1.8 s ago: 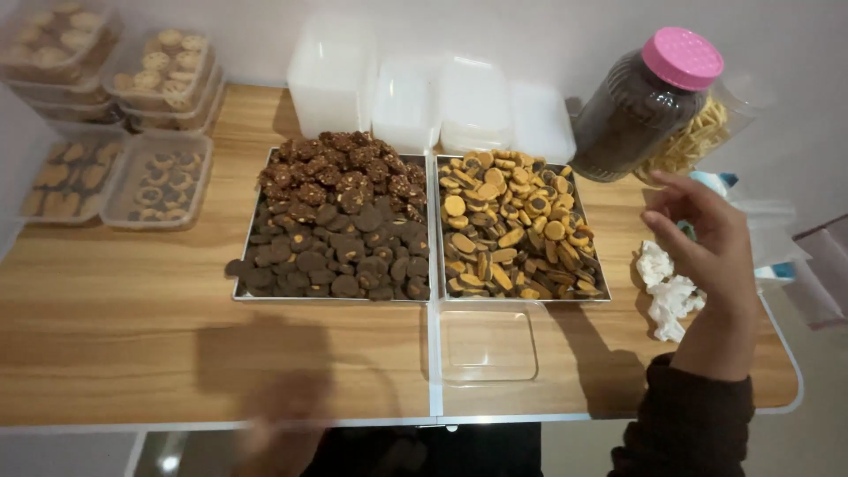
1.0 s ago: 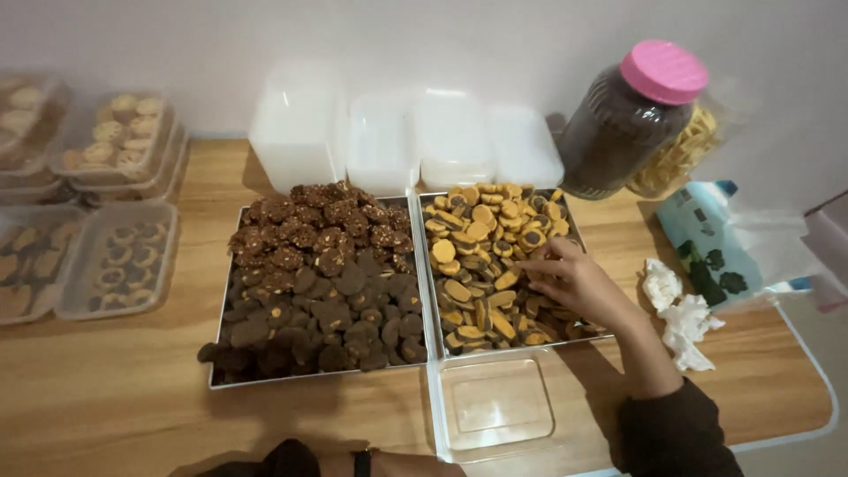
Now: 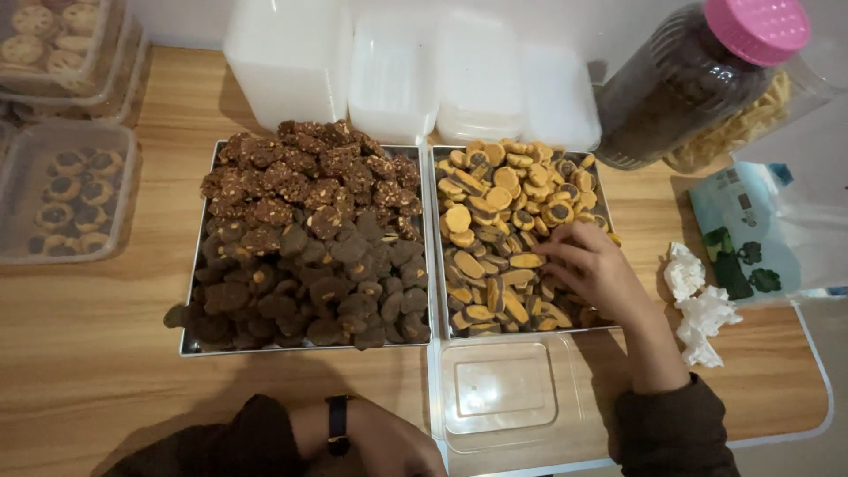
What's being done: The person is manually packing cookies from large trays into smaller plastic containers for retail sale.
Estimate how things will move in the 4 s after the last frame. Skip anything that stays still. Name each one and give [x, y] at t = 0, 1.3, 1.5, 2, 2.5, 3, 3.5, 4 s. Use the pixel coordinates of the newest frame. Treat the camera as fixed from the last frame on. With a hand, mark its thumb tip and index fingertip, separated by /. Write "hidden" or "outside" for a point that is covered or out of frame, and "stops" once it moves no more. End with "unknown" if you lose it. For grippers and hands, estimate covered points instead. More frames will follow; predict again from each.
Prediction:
right hand: [543, 265]/[536, 247] [460, 403]/[465, 395] [469, 396]/[457, 378] [465, 388]/[463, 379] [457, 383]/[454, 370] [453, 382]/[451, 375] [453, 382]/[450, 372] [480, 330]/[479, 305]

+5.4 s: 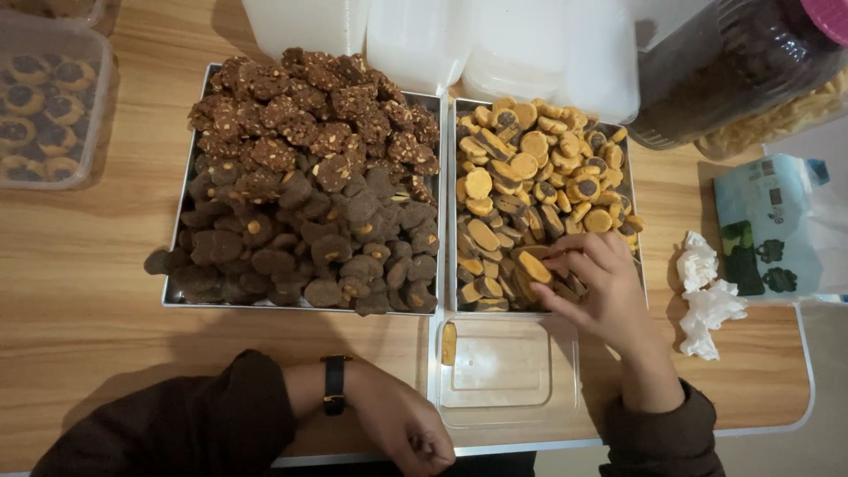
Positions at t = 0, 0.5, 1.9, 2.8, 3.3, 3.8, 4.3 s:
oval yellow and chocolate cookie: [533, 266] [510, 290] [473, 352] [465, 345] stops
right hand: [531, 286]/[549, 267] [523, 308]/[502, 274] [477, 381]/[475, 321] [475, 373]/[471, 331] [469, 365]/[462, 330] [468, 367]/[460, 327] [465, 361]/[462, 321]

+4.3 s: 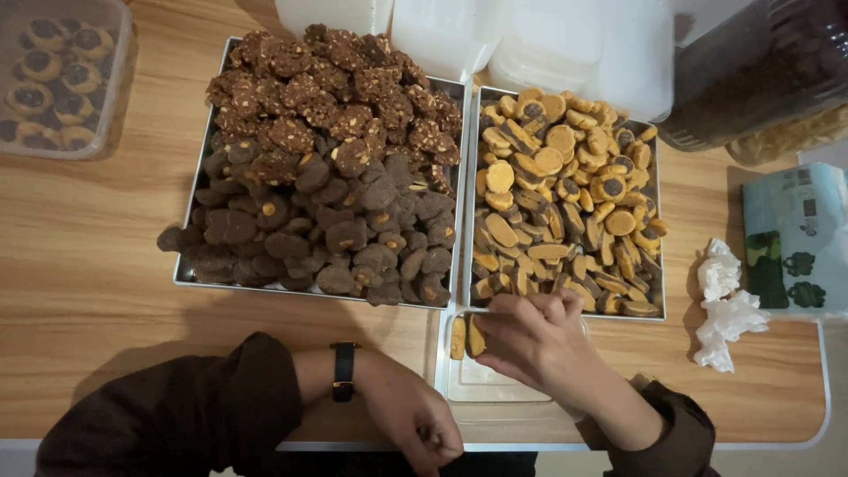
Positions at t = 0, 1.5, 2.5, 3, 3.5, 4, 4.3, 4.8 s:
oval yellow and chocolate cookie: [547, 250] [547, 250] [547, 250] [546, 252] [548, 262] [544, 265] [544, 266] [548, 296]
right hand: [477, 358]/[477, 317] [482, 358]/[475, 329] [556, 266]/[565, 250] [547, 271]/[562, 252] [553, 280]/[556, 261] [535, 294]/[545, 251] [538, 290]/[544, 247] [539, 327]/[550, 277]

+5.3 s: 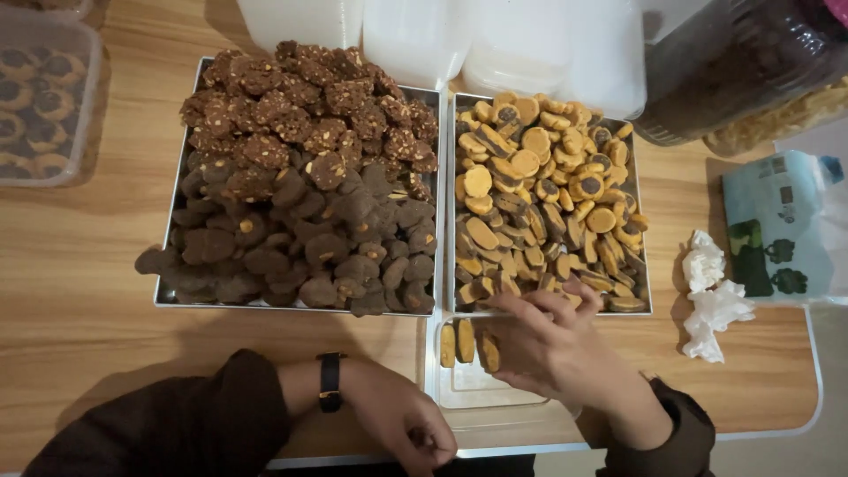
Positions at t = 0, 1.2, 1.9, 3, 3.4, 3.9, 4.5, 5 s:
oval yellow and chocolate cookie: [507, 289] [507, 289] [507, 289] [507, 289] [511, 289] [527, 284] [530, 278] [509, 350]
right hand: [495, 382]/[482, 327] [490, 370]/[483, 332] [483, 369]/[475, 329] [514, 319]/[508, 268] [514, 314]/[507, 275] [529, 311]/[518, 266] [525, 301]/[530, 257] [504, 373]/[499, 328]

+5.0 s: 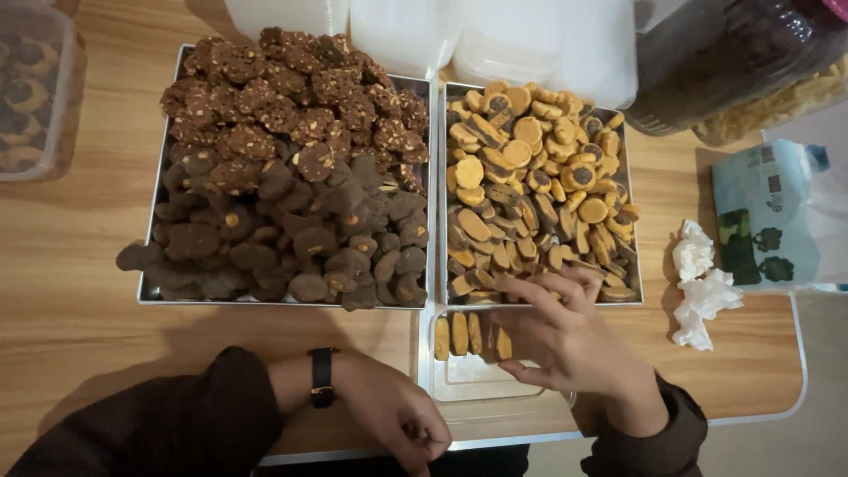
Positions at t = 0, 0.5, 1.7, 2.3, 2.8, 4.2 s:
right hand: [497, 365]/[492, 320] [494, 360]/[482, 320] [491, 354]/[485, 326] [487, 356]/[486, 327] [570, 267]/[566, 247] [520, 299]/[537, 244]

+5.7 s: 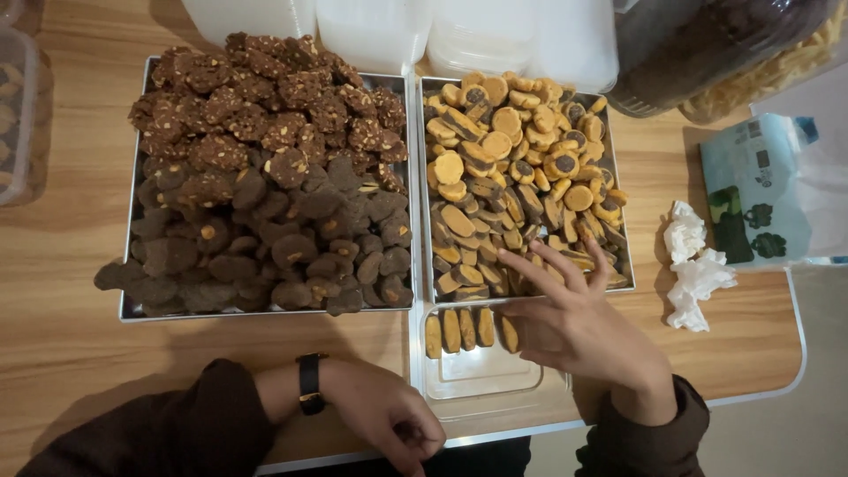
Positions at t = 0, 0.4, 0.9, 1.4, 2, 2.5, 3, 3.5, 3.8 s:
right hand: [520, 351]/[497, 320] [509, 342]/[504, 323] [504, 346]/[499, 324] [505, 347]/[499, 320] [618, 248]/[619, 225] [604, 259]/[582, 230] [582, 248]/[595, 211] [565, 233]/[601, 224] [568, 230]/[602, 220]

